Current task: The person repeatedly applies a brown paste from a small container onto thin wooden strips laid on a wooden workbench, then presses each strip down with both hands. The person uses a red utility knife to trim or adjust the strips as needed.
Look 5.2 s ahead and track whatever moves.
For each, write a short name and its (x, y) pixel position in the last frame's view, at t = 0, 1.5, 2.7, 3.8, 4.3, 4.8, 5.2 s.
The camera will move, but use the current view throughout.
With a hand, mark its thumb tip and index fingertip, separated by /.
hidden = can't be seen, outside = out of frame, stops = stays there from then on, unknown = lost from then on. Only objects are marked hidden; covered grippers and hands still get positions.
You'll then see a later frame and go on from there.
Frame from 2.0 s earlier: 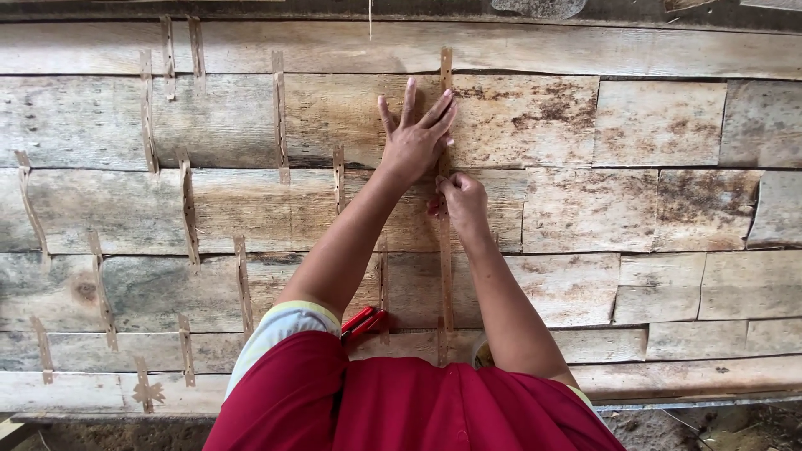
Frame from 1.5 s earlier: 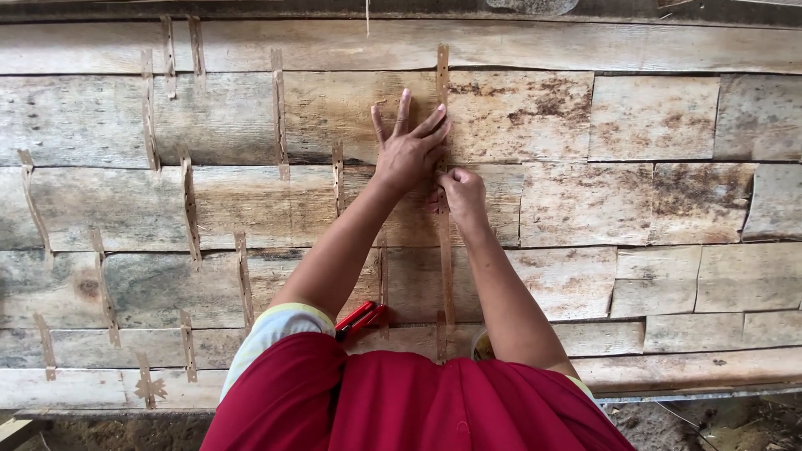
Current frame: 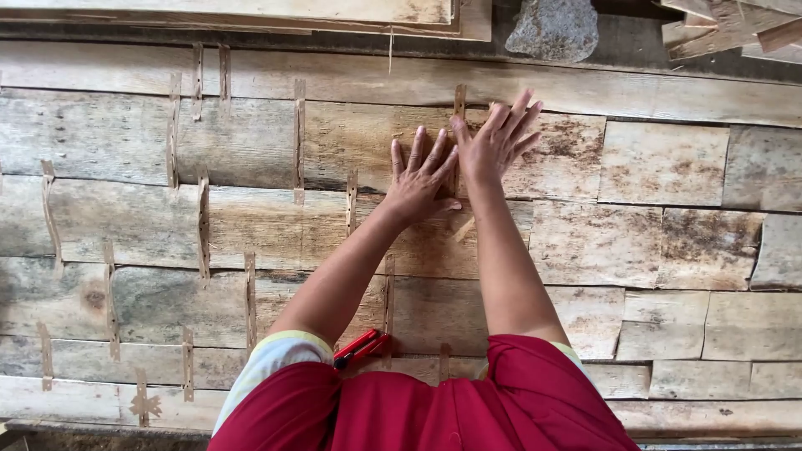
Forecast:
perforated brown tape strip: (466, 229) (480, 198) (534, 293) (534, 402) (485, 395) (495, 417) outside
left hand: (458, 207)/(457, 148) (460, 204)/(450, 137) (499, 329)/(527, 289) (478, 415)/(473, 425) (481, 401)/(475, 410) outside outside
right hand: (456, 116)/(493, 111) (446, 137)/(497, 104) (514, 322)/(512, 313) (598, 384)/(623, 371) (471, 409)/(486, 385) (475, 398)/(490, 373) (568, 429)/(562, 425)

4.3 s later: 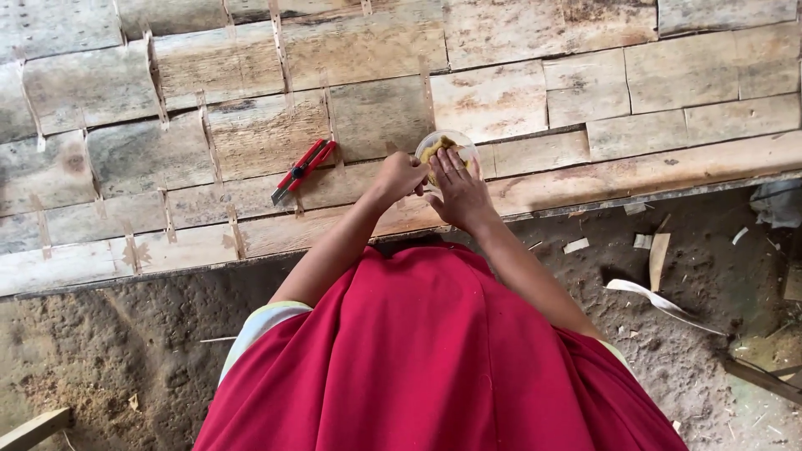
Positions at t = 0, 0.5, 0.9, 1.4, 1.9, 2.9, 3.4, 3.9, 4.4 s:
perforated brown tape strip: (432, 169) (435, 161) (467, 147) (445, 160) (440, 147) (484, 71) (454, 48) (449, 41) (446, 39)
left hand: (428, 170)/(426, 183) (437, 165)/(434, 183) (420, 167)/(416, 181) (407, 147)/(391, 158) (439, 194)/(456, 159) (458, 103)/(470, 109) (444, 4)/(439, 8) outside outside
right hand: (428, 197)/(431, 157) (432, 190)/(436, 155) (499, 152)/(490, 143) (460, 163)/(465, 172) (463, 169)/(462, 176) (500, 78)/(489, 92) (463, 59)/(458, 72) (457, 59)/(452, 66) (452, 57)/(448, 65)

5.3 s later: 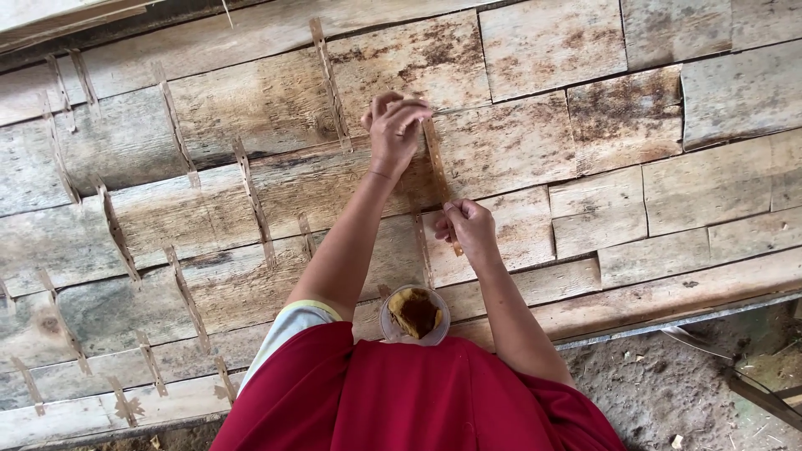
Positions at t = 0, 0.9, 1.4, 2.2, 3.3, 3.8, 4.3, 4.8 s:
left hand: (419, 114)/(426, 115) (438, 145)/(435, 109) (437, 158)/(436, 105) (448, 190)/(442, 146) (454, 221)/(445, 144) (448, 214)/(442, 144) (455, 220)/(445, 144) (456, 223)/(443, 143)
right hand: (446, 206)/(441, 215) (444, 208)/(443, 220) (442, 209)/(442, 224) (441, 213)/(439, 227) (454, 225)/(454, 232) (452, 190)/(455, 196) (433, 120)/(462, 106) (421, 86)/(457, 79)

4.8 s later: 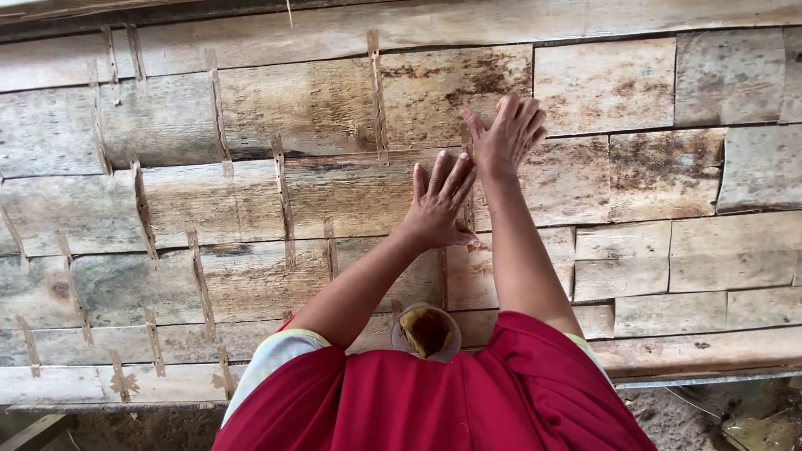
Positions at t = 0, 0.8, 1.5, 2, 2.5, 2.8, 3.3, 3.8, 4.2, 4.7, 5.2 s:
short brown tape piece: hidden hidden hidden (504, 292) (488, 369) (473, 369) (443, 385) (488, 374) (544, 359) (515, 319) (512, 314)
left hand: (474, 251)/(474, 172) (471, 252)/(480, 171) (479, 217)/(484, 172) (492, 301)/(512, 261) (495, 355)/(489, 346) (475, 364)/(470, 357) (436, 390)/(436, 387) (433, 397)/(449, 398) (480, 381)/(492, 354) (473, 337)/(497, 314) (475, 329)/(515, 303)
right hand: (462, 114)/(500, 114) (465, 183)/(500, 173) (455, 253)/(496, 233) (502, 294)/(507, 290) (479, 373)/(494, 347) (468, 380)/(475, 359) (441, 375)/(447, 374) (482, 382)/(484, 382) (543, 363)/(541, 365) (516, 323)/(515, 325) (510, 307)/(510, 312)

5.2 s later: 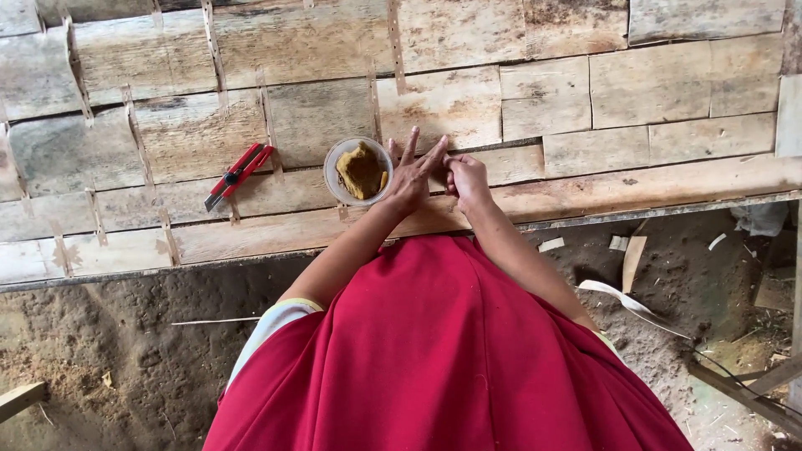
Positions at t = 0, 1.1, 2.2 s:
left hand: (414, 180)/(446, 139) (426, 167)/(419, 130) (434, 173)/(424, 133)
right hand: (447, 158)/(448, 164) (459, 121)/(460, 102) (442, 80)/(441, 66)

